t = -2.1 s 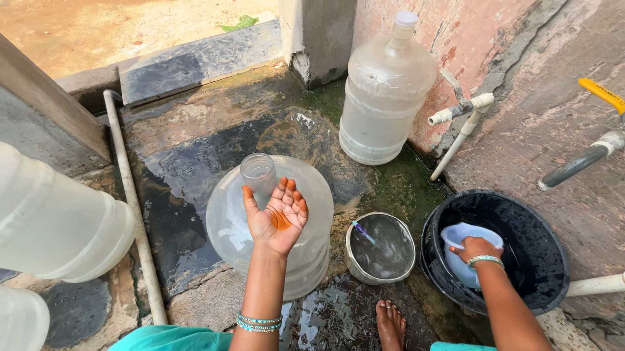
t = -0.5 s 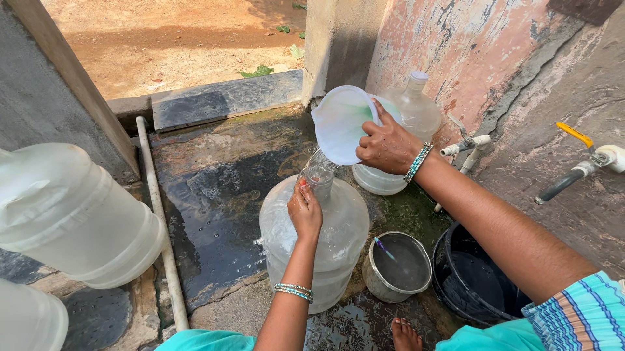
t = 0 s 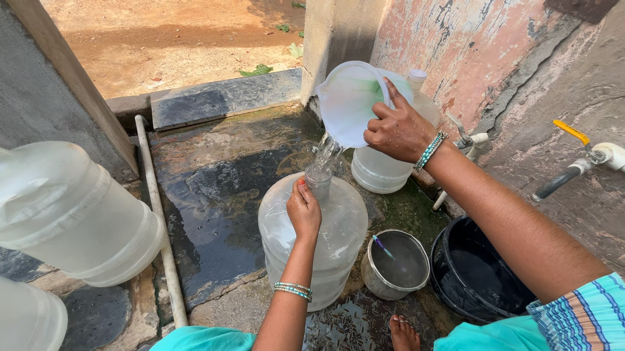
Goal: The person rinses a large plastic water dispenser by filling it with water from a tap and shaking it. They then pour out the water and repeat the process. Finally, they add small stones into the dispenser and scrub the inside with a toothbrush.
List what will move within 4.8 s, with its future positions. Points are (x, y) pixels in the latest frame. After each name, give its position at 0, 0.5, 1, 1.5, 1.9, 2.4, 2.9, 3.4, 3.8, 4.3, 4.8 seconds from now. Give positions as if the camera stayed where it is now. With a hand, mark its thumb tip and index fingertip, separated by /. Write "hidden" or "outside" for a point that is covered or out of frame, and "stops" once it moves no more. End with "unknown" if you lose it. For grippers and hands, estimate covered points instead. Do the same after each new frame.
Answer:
large clear plastic water jug: (312, 237) (313, 237) (311, 236) (311, 236) (311, 233) (314, 171) (319, 167) (335, 228) (325, 119) (288, 212) (274, 101)
white plastic measuring mug: (359, 104) (359, 102) (393, 160) (478, 264) stops
left hand: (302, 183)/(306, 179) (303, 183)/(307, 180) (299, 204)/(292, 194) (254, 223)/(256, 215) (249, 275)/(254, 281) (233, 257)/(244, 253) (227, 258)/(236, 244) (252, 216)/(222, 228) (237, 109)/(208, 96) (224, 154)/(194, 166) (221, 135)/(151, 81)
right hand: (374, 132)/(384, 138) (374, 134)/(385, 140) (401, 193)/(407, 195) (414, 236)/(448, 222) (293, 191)/(315, 174) (340, 80)/(357, 57) (381, 76)/(386, 51) (454, 178)/(452, 204) (457, 161)/(438, 159) (399, 216)/(386, 230) (450, 155)/(433, 148)

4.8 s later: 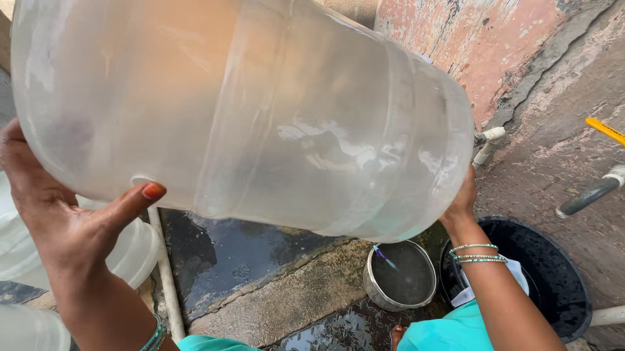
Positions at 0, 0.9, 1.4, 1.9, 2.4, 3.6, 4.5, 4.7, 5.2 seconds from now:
large clear plastic water jug: (249, 112) (284, 112) (311, 223) (339, 118) (295, 207) (346, 150) (336, 108) (312, 105) (298, 106)
left hand: (161, 182)/(67, 125) (185, 192)/(101, 122) (238, 192)/(204, 200) (260, 184)/(179, 91) (237, 172)/(194, 157) (370, 142)/(352, 48) (379, 205)/(371, 196) (378, 196)/(365, 184) (346, 201)/(336, 184)
right hand: (458, 158)/(438, 150) (461, 154)/(444, 146) (432, 191)/(423, 208) (446, 161)/(426, 158) (408, 214)/(396, 228) (341, 229)/(325, 222) (384, 216)/(372, 207) (379, 211)/(371, 205) (354, 217)/(364, 196)

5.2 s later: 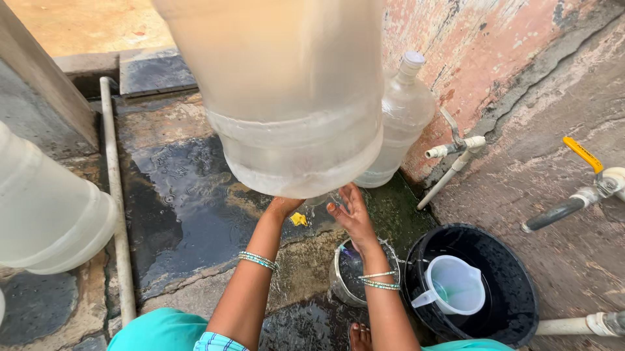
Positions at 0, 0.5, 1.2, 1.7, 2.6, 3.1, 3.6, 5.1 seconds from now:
large clear plastic water jug: (283, 88) outside (248, 43) (300, 39) (229, 53) (335, 63) (349, 77) (203, 63)
left hand: (321, 193)/(313, 174) (272, 160)/(284, 164) (265, 175)/(283, 166) (262, 169)/(282, 166) (159, 148)/(182, 136) (171, 132)/(189, 100) (177, 139)/(194, 123) (156, 152)/(184, 128)
right hand: (327, 209)/(340, 190) (299, 131)/(312, 113) (260, 170)/(272, 159) (262, 164)/(272, 157) (274, 160)/(286, 152) (275, 180)/(285, 158) (273, 179)/(279, 166) (272, 170)/(283, 150)

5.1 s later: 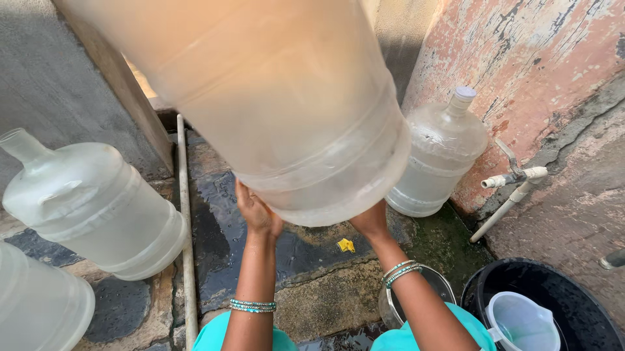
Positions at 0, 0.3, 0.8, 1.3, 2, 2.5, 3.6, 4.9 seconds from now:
large clear plastic water jug: (278, 102) (410, 33) (351, 55) (289, 86) (332, 70) (348, 97) (365, 91) (453, 123)
left hand: (236, 176)/(256, 156) (297, 188)/(317, 184) (319, 189)/(334, 184) (300, 190)/(313, 181) (290, 196)/(309, 190) (294, 200)/(313, 195) (289, 195)/(309, 191) (235, 159)/(239, 130)
right hand: (331, 195)/(341, 176) (356, 155)/(374, 134) (331, 178)/(336, 168) (313, 189)/(320, 181) (324, 186)/(329, 176) (315, 198)/(319, 188) (327, 192)/(333, 183) (334, 207)/(343, 192)

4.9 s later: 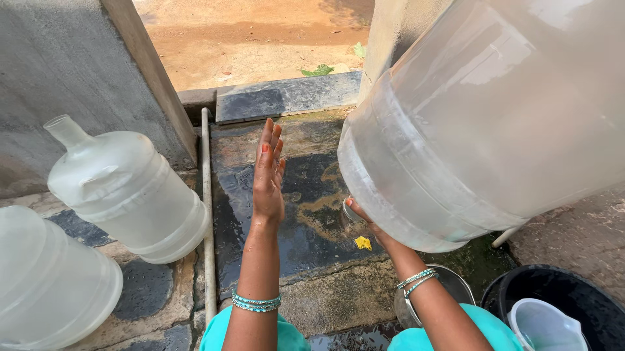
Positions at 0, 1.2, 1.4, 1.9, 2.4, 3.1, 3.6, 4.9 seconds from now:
large clear plastic water jug: (483, 122) (431, 103) (230, 98) (467, 93) (278, 95) (454, 78) (401, 113) outside
left hand: (266, 149)/(268, 122) (259, 161)/(277, 146) (226, 171)/(250, 151) (281, 156)/(302, 138) (235, 172)/(254, 149) (312, 179)/(334, 174) (331, 194)/(349, 193) (580, 326)/(581, 272)
right hand: (356, 203)/(365, 188) (362, 201)/(370, 180) (346, 205)/(359, 176) (357, 201)/(368, 188) (344, 207)/(356, 178) (376, 172)/(402, 149) (359, 204)/(374, 190) (618, 320)/(587, 285)

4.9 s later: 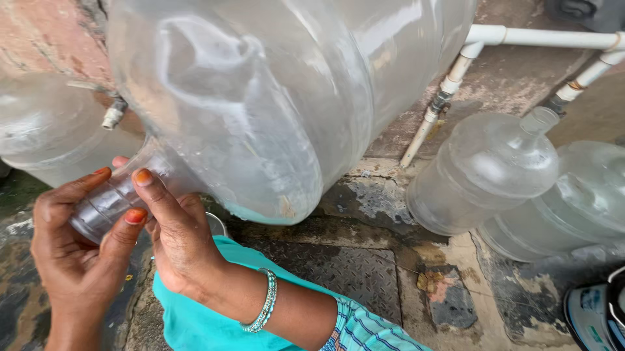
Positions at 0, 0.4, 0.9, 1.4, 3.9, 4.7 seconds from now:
large clear plastic water jug: (283, 98) (345, 193) (390, 173) (341, 212) hidden hidden
left hand: (149, 208)/(107, 178) (330, 165)/(318, 140) (294, 231)/(284, 192) outside unknown
right hand: (153, 181)/(138, 173) (330, 159)/(296, 155) (436, 132)/(404, 123) (311, 115)/(294, 118) unknown

